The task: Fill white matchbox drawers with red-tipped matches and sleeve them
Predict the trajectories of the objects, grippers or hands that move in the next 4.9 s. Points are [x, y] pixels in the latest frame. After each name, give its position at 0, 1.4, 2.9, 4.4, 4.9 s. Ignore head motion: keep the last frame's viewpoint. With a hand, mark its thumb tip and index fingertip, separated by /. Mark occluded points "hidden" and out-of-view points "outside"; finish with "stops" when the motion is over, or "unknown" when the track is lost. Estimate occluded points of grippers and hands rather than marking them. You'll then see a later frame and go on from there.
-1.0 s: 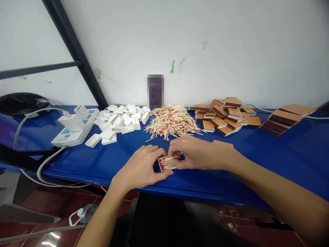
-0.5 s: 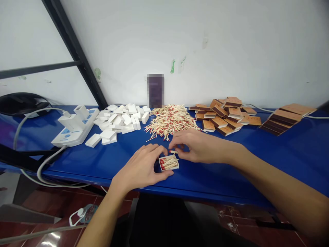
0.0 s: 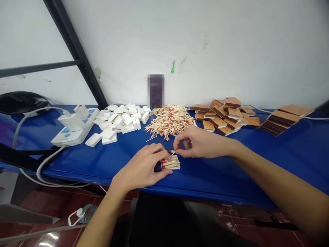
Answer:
few red-tipped matches: [174, 152] [180, 152] hidden hidden hidden
small bunch of red-tipped matches: hidden hidden hidden [175, 143] [176, 153]
left hand: [171, 172]/[169, 165] [170, 167]/[182, 160] [168, 170]/[170, 159] [171, 175]/[173, 156] [171, 177]/[171, 163]
right hand: [177, 153]/[178, 156] [186, 156]/[186, 154] [191, 137]/[187, 140] [178, 139]/[181, 139] [180, 154]/[178, 153]

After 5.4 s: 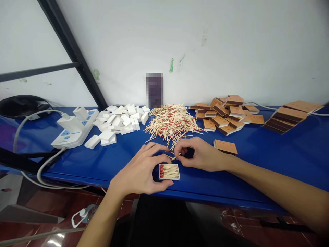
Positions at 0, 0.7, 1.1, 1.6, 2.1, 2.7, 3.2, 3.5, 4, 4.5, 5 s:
left hand: [172, 183]/[172, 168] [173, 184]/[174, 164] [172, 183]/[175, 162] [173, 184]/[176, 159] [173, 178]/[173, 157] [171, 165]/[167, 153] [172, 167]/[168, 159] [171, 163]/[166, 153] [168, 161]/[171, 147] [164, 158]/[171, 154] [165, 158]/[169, 151]
right hand: [181, 158]/[179, 160] [185, 159]/[184, 158] [182, 158]/[185, 161] [182, 148]/[173, 149] [179, 150]/[175, 152] [180, 143]/[179, 145] [181, 149]/[175, 153] [179, 150]/[171, 152] [179, 151]/[170, 154] [178, 149]/[171, 152] [179, 147]/[171, 144]

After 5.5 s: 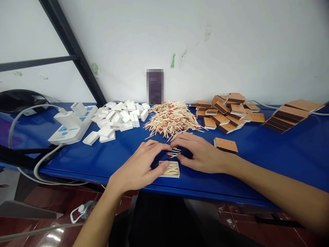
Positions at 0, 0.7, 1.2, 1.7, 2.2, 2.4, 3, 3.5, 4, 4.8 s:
small bunch of red-tipped matches: [174, 153] [173, 151] [174, 153] [174, 152] [172, 150] [174, 149] [170, 159] [178, 153] [177, 152] [169, 156]
left hand: [168, 162]/[173, 151] [173, 179]/[171, 154] [175, 181]/[171, 156] [175, 181]/[164, 163] [175, 179]/[165, 164] [175, 179]/[165, 164] [175, 176]/[165, 160] [175, 177]/[165, 161] [175, 176]/[175, 157] [174, 174]/[161, 162]
right hand: [178, 154]/[170, 151] [177, 151]/[172, 151] [181, 156]/[177, 154] [182, 155]/[180, 153] [181, 155]/[181, 153] [182, 153]/[182, 151] [179, 161]/[178, 163] [181, 150]/[180, 152] [187, 153]/[190, 153] [172, 150]/[173, 154]

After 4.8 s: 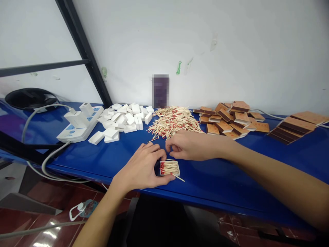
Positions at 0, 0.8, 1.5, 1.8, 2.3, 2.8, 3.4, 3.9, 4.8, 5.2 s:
orange-brown matchbox sleeve: [229, 156] [229, 156] [229, 156] [229, 156] [229, 156] [227, 153] [190, 154] [188, 153] [189, 160] [188, 163]
left hand: [175, 178]/[163, 165] [171, 173]/[172, 172] [158, 160]/[162, 158] [161, 160]/[163, 162] [168, 161]/[165, 162] [163, 158]/[160, 161] [159, 162]/[157, 166] [166, 170]/[163, 163] [170, 170]/[171, 157] [169, 167]/[171, 158]
right hand: [174, 154]/[175, 158] [180, 141]/[175, 144] [174, 160]/[174, 161] [173, 166]/[171, 164] [172, 167]/[171, 166] [221, 150]/[220, 144] [190, 159]/[182, 150] [185, 157]/[179, 147] [189, 167]/[180, 157] [187, 170]/[181, 156]

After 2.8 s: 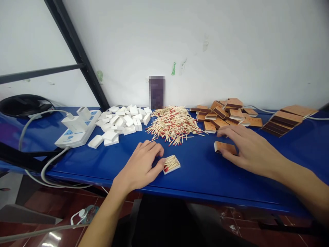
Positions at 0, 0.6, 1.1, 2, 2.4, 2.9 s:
orange-brown matchbox sleeve: [225, 148] [190, 151] [188, 150] [189, 158] stops
left hand: [164, 158]/[161, 161] [160, 161]/[159, 166] [168, 169]/[165, 162] [171, 168]/[171, 156] [170, 166]/[171, 157] [170, 165]/[171, 158]
right hand: [219, 147]/[218, 140] [190, 157]/[183, 148] [186, 154]/[179, 146] [189, 165]/[180, 155] [188, 168]/[181, 155] [187, 170]/[183, 159]

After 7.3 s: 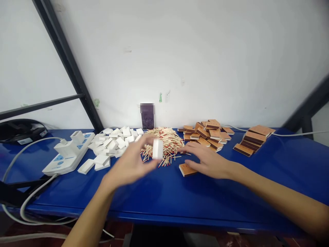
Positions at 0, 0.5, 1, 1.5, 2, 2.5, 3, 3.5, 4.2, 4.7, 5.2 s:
white matchbox drawer: [158, 150] [176, 157] [164, 192] [162, 193] [161, 187] stops
orange-brown matchbox sleeve: [188, 169] hidden hidden hidden hidden hidden hidden hidden hidden hidden [193, 157]
left hand: [157, 152]/[156, 134] [175, 154]/[181, 137] [162, 205]/[174, 186] [161, 205]/[174, 189] [158, 197]/[165, 181] [160, 186]/[171, 166] [161, 187]/[171, 165] [161, 188]/[170, 167] [159, 180]/[166, 168] [158, 180]/[164, 169] [160, 184]/[169, 165]
right hand: [185, 162]/[176, 154] [173, 162]/[168, 161] [178, 161]/[167, 159] [170, 162]/[171, 162] [174, 165]/[176, 169] [178, 167]/[177, 166] [175, 169]/[176, 171] [181, 169]/[185, 173] [171, 168]/[176, 169] [177, 169]/[178, 172] [173, 172]/[168, 172]

